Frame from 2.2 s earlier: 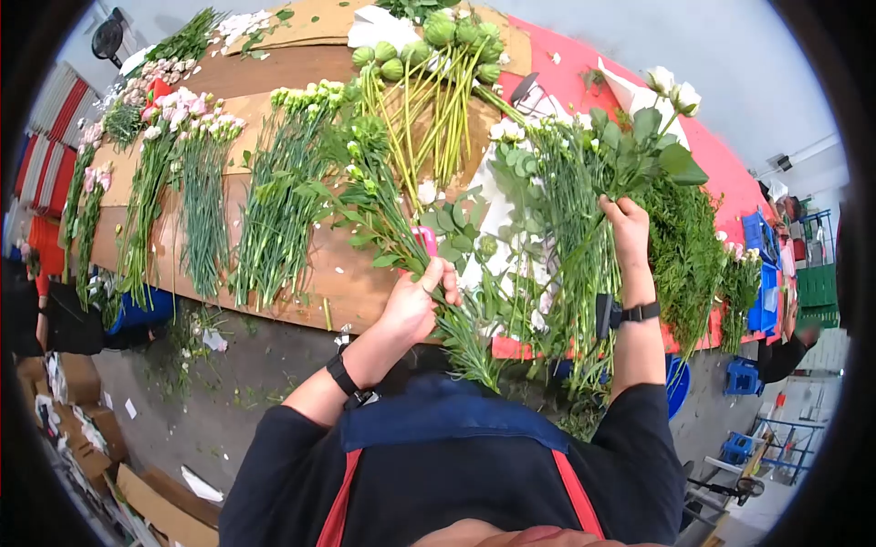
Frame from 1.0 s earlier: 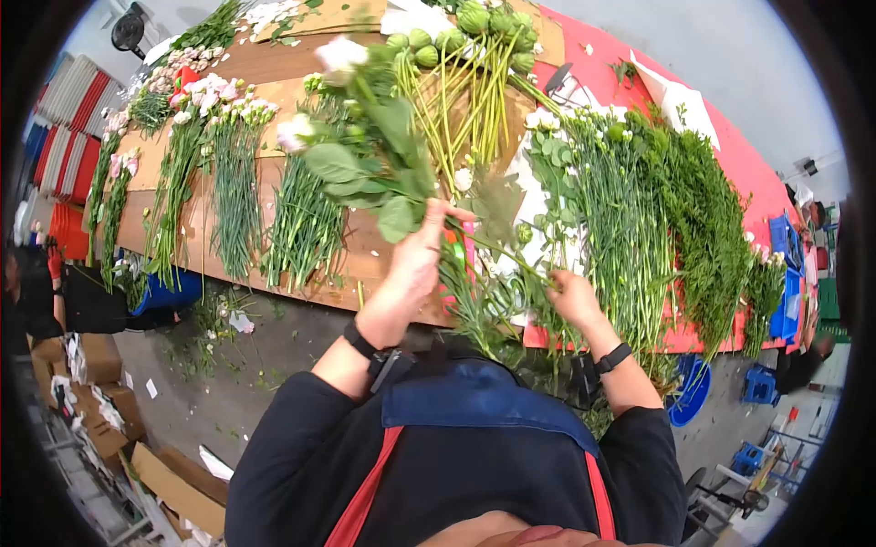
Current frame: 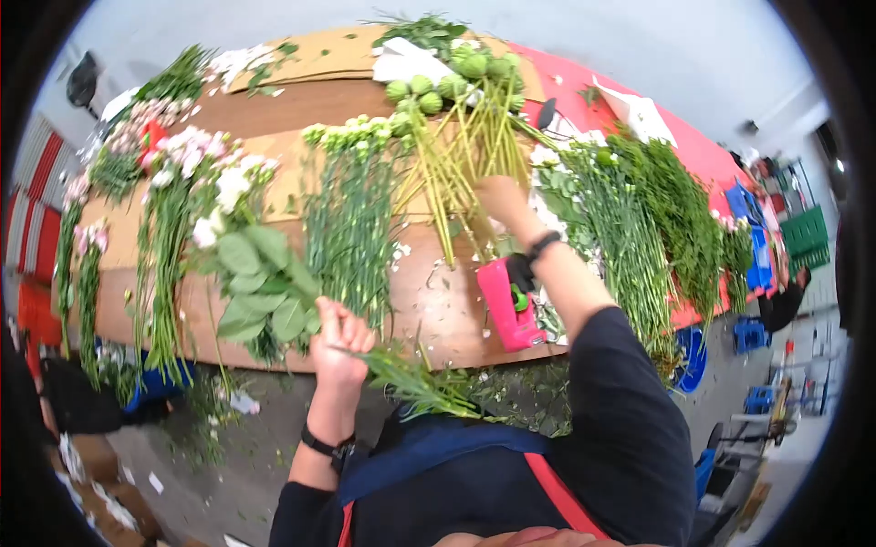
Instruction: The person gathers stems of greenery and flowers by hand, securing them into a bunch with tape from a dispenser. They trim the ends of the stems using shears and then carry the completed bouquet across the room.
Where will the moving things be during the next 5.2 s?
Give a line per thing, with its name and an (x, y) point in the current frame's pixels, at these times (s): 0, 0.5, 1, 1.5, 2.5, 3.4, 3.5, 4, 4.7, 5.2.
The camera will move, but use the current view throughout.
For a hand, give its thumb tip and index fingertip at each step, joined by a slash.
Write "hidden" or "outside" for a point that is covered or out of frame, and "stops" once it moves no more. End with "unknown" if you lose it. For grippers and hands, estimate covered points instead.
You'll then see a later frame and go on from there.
bouquet of white flowers, green bud and greenery: (308, 304) (314, 288) (289, 276) (202, 316) (171, 332) (128, 367) (128, 371) (129, 405) (125, 385) (124, 389)
left hand: (316, 301)/(341, 312) (304, 281)/(327, 282) (311, 267)/(335, 272) (210, 319)/(233, 321) (180, 323)/(198, 335) (132, 363)/(151, 369) (130, 365)/(147, 374) (132, 396)/(140, 404) (129, 375)/(137, 384) (130, 384)/(137, 392)
right hand: (481, 194)/(481, 190) (460, 176)/(462, 176) (372, 291)/(377, 284) (236, 350)/(233, 339) (230, 347)/(236, 341) (163, 350)/(162, 344) (154, 379)/(155, 373) (154, 272)/(169, 266) (178, 250)/(183, 251) (151, 261)/(162, 258)

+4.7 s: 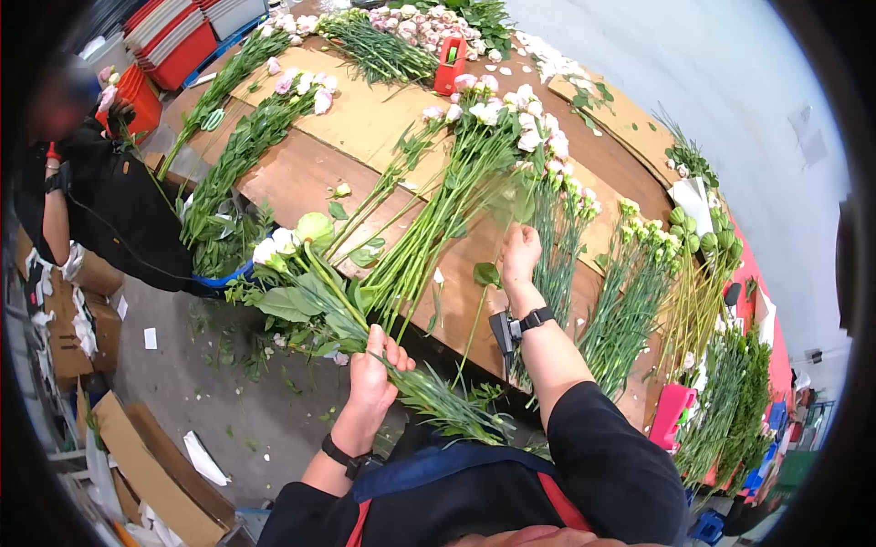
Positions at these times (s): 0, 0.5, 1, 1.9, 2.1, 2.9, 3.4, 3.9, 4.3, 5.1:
bouquet of white flowers, green bud and greenery: (353, 332) (339, 333) (342, 326) (452, 315) (490, 327) (621, 455) (650, 453) (665, 473) (655, 450) (659, 495)
left hand: (371, 325)/(386, 347) (356, 332)/(372, 352) (362, 327)/(377, 349) (486, 348)/(494, 357) (526, 359)/(530, 373) (649, 483)/(652, 476) (668, 472)/(664, 460) (677, 490)/(671, 481) (676, 463)/(674, 460) (691, 498)/(663, 509)
right hand: (514, 226)/(514, 229) (449, 198)/(461, 205) (507, 225)/(512, 229) (516, 427)/(529, 406) (510, 429)/(534, 397) (653, 498)/(659, 486) (685, 449)/(681, 449) (685, 462)/(693, 453) (668, 469)/(664, 469) (674, 496)/(686, 481)

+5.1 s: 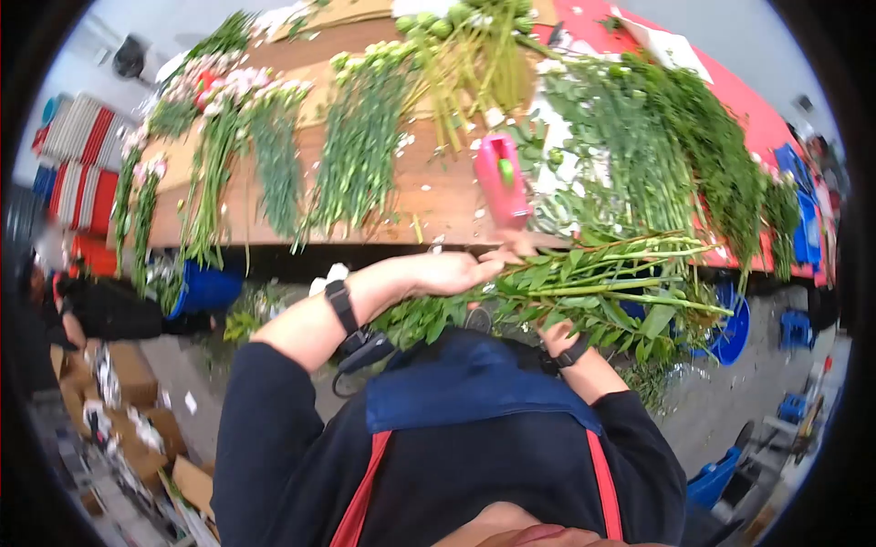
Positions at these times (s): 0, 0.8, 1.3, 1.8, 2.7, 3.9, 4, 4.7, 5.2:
bouquet of white flowers, green bud and greenery: (500, 284) (624, 220) (767, 209) (749, 211) stops
bouquet of pale pink and white flowers with greenery: hidden hidden hidden (741, 173) (736, 182) (658, 194) (641, 191) (605, 192) (618, 172)
left hand: (503, 261)/(472, 300) (673, 280)/(682, 270) (702, 235)/(709, 222) (712, 228)/(714, 219) (704, 207)/(699, 202) (661, 191)/(666, 197) (646, 196)/(652, 200) (616, 195)/(620, 193) (626, 176)/(636, 189)
right hand: (495, 272)/(496, 240) (656, 348)/(657, 316) (772, 224)/(774, 224) (741, 195)/(743, 197) (737, 208)/(736, 209) (674, 217)/(671, 226) (639, 190)/(639, 199) (648, 224)/(650, 222) (680, 176)/(677, 178)

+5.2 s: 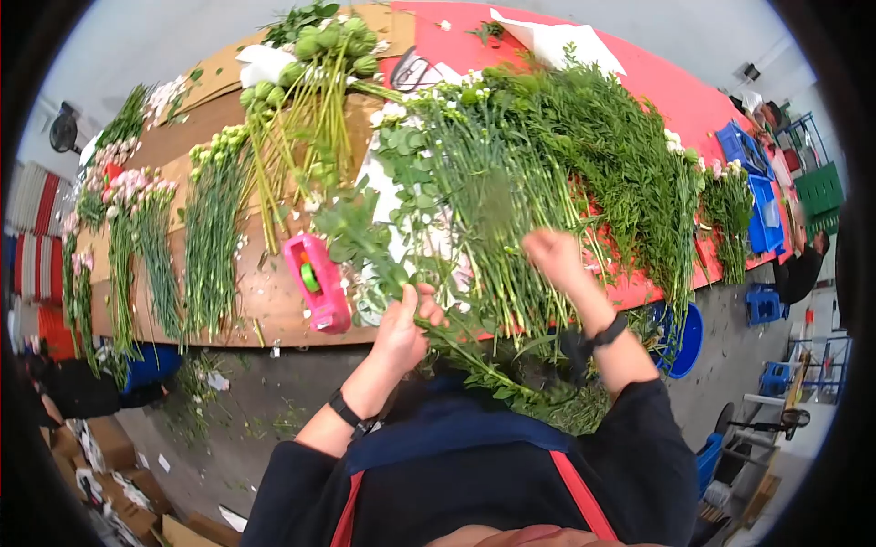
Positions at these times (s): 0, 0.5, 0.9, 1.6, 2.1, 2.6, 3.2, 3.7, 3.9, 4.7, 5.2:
bouquet of pale pink and white flowers with greenery: (397, 280) (411, 219) (440, 221) (324, 284) (272, 291) (274, 279) (269, 302) (212, 330) (182, 332) (161, 332) (128, 364)
left hand: (407, 285)/(431, 293) (421, 219)/(439, 230) (448, 233)/(464, 230) (328, 275)/(349, 284) (279, 284)/(294, 294) (284, 279)/(303, 284) (276, 302)/(297, 297) (223, 322)/(239, 330) (191, 327)/(206, 334) (164, 328)/(178, 322) (131, 359)/(139, 362)
right hand: (528, 243)/(528, 243) (544, 195)/(545, 194) (482, 235)/(477, 222) (470, 210)/(475, 209) (411, 227)/(429, 227) (376, 284)/(380, 274) (302, 327)/(298, 316) (320, 233)/(327, 231) (265, 193)/(275, 190) (220, 344)/(214, 337) (170, 289)/(176, 290)

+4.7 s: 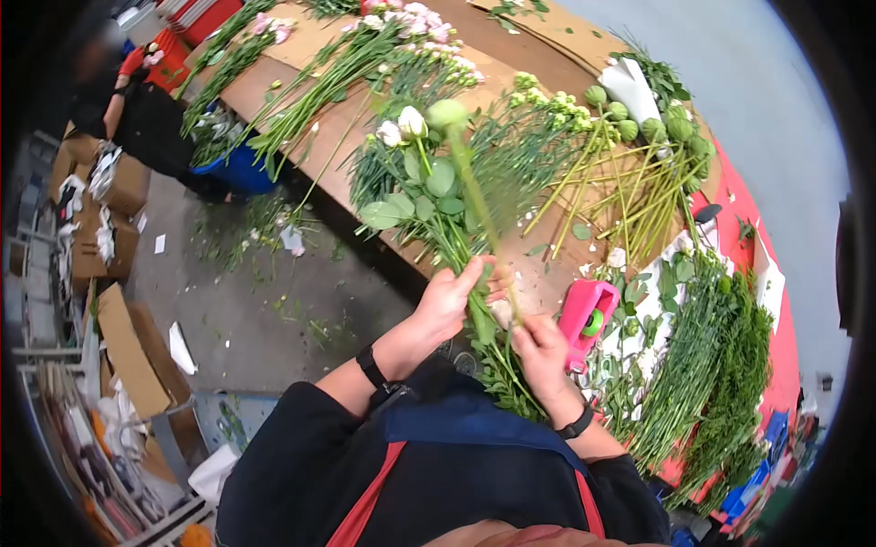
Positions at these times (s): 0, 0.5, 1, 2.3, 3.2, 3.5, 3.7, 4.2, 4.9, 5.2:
bouquet of pale pink and white flowers with greenery: (452, 246) (333, 217) (266, 124) (283, 98) (263, 92) (241, 91) (234, 88) (203, 98) stops
left hand: (474, 255)/(491, 263) (350, 219)/(365, 237) (277, 128)/(283, 141) (292, 98)/(303, 104) (272, 93)/(280, 101) (246, 88)/(255, 95) (237, 85)/(249, 90) (211, 97)/(217, 100) stops
right hand: (520, 330)/(520, 318) (462, 193)/(462, 199) (460, 156)/(472, 164) (421, 125)/(434, 127) (398, 124)/(401, 128) (361, 105)/(367, 109) (288, 100)/(291, 100) (321, 74)/(331, 80) (299, 67)/(306, 65) (355, 88)/(365, 91)

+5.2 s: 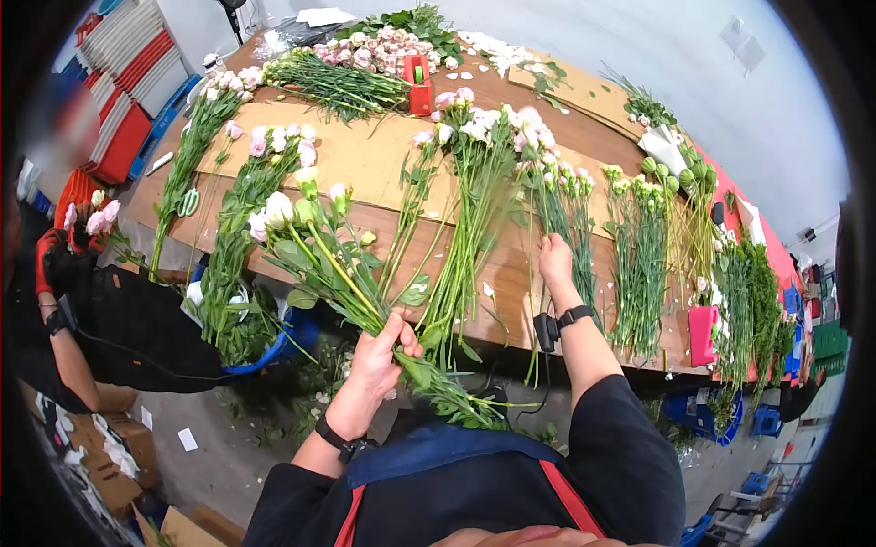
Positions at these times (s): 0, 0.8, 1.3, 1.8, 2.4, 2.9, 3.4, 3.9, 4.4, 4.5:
bouquet of pale pink and white flowers with greenery: (370, 312) (442, 306) (625, 349) (696, 402) (712, 381) (725, 373) (722, 377) (726, 367) (754, 371) (761, 373)
left hand: (395, 314)/(405, 313) (474, 325)/(478, 320) (643, 384)/(636, 376) (701, 410)/(700, 407) (716, 391)/(709, 384) (729, 379)/(725, 378) (730, 383)/(724, 380) (722, 370)/(721, 366) (759, 364)/(749, 378) (767, 365)/(757, 381)
right hand: (546, 239)/(549, 238) (504, 364)/(504, 348) (625, 402)/(627, 385) (707, 441)/(720, 421) (728, 361)/(728, 359) (725, 381)/(724, 378) (720, 376)/(721, 369) (731, 376)/(726, 383) (752, 383)/(750, 376) (760, 378)/(758, 368)

